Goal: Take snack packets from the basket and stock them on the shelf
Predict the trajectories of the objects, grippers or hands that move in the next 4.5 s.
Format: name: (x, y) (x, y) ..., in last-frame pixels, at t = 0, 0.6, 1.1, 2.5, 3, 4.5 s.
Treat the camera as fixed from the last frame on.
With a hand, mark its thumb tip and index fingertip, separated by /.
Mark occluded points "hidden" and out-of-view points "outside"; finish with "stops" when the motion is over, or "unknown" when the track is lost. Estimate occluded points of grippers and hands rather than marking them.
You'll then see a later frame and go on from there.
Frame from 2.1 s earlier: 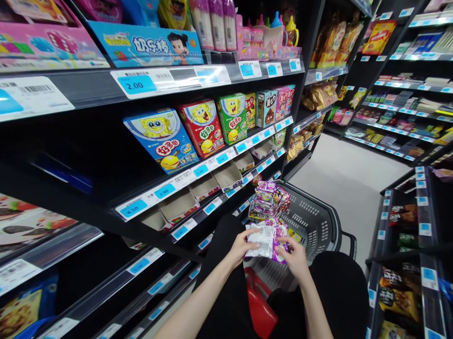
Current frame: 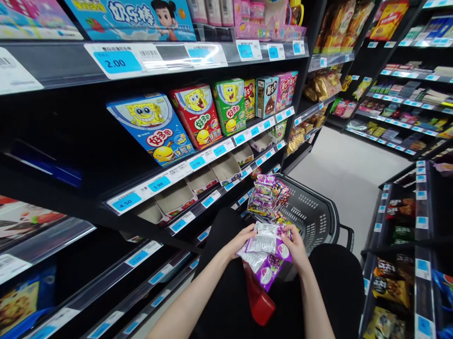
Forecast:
left hand: (259, 233)/(263, 228) (255, 232)/(264, 225) (263, 238)/(268, 245) (257, 228)/(261, 224) stops

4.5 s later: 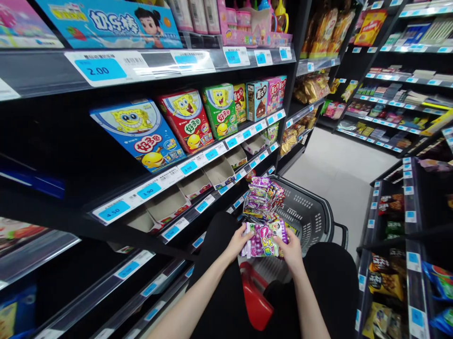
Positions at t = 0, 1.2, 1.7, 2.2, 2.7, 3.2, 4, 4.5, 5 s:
purple and white grape candy packet: hidden (259, 230) (262, 245) (260, 246) (269, 224) (272, 234) (271, 232) stops
purple and white grape candy packet: (266, 239) (285, 233) (259, 168) (257, 181) stops
left hand: (254, 233)/(255, 229) (261, 225)/(261, 225) (267, 245)/(269, 231) (266, 240)/(267, 226) (262, 220)/(262, 213) (261, 236)/(267, 221) (255, 220)/(268, 229) (262, 234)/(265, 220) (263, 229)/(264, 223)
right hand: (275, 236)/(276, 231) (289, 222)/(290, 223) (265, 169)/(268, 170) (260, 183)/(264, 182) (278, 220)/(277, 221) (283, 235)/(280, 227) (283, 231)/(284, 222) (286, 229)/(281, 226) (279, 233)/(279, 227)

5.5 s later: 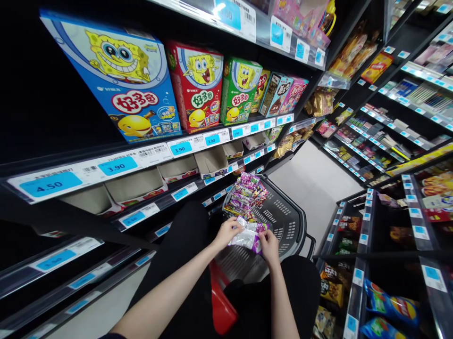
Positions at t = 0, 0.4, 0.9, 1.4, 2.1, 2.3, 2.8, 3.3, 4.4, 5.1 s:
left hand: (244, 229)/(243, 231) (242, 230)/(241, 225) (246, 234)/(249, 229) (243, 227)/(239, 237) (245, 231)/(241, 226) (244, 228)/(240, 229) (241, 221)/(241, 225) (244, 227)/(240, 228) (244, 226)/(245, 219) (240, 230)/(243, 227)

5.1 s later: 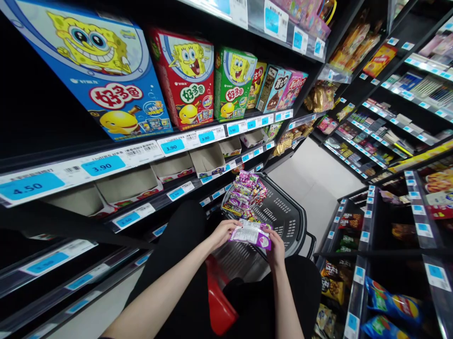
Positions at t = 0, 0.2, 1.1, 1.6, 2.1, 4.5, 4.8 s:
purple and white grape candy packet: (251, 234) (251, 227) (253, 227) (252, 232) (258, 228) (259, 185) hidden
bunch of purple candy packets: (243, 190) (243, 190) (243, 190) (243, 190) (243, 190) (258, 188) (264, 185)
left hand: (237, 229)/(241, 226) (238, 231)/(243, 224) (239, 220)/(238, 227) (242, 228)/(240, 220) (241, 229)/(241, 226) (252, 200)/(253, 181) (255, 196)/(259, 185)
right hand: (270, 234)/(265, 230) (271, 236)/(267, 228) (266, 233)/(263, 237) (267, 235)/(272, 223) (261, 229)/(262, 230) (262, 190)/(265, 187) (262, 192)/(263, 189)

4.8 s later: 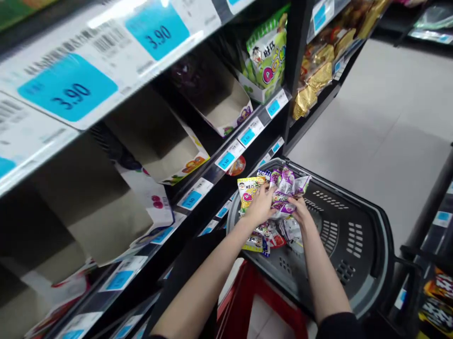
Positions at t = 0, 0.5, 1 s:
bunch of purple candy packets: (285, 195) (315, 215) (305, 225)
left hand: (276, 209)/(278, 187) (304, 229)/(307, 212) (269, 247)/(278, 217)
right hand: (287, 198)/(289, 187) (318, 218)/(320, 210) (304, 229)/(305, 229)

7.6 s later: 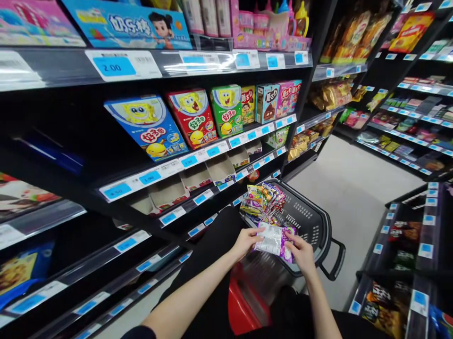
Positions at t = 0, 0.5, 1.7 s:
left hand: (265, 239)/(265, 230) (257, 230)/(257, 233) (260, 234)/(261, 229)

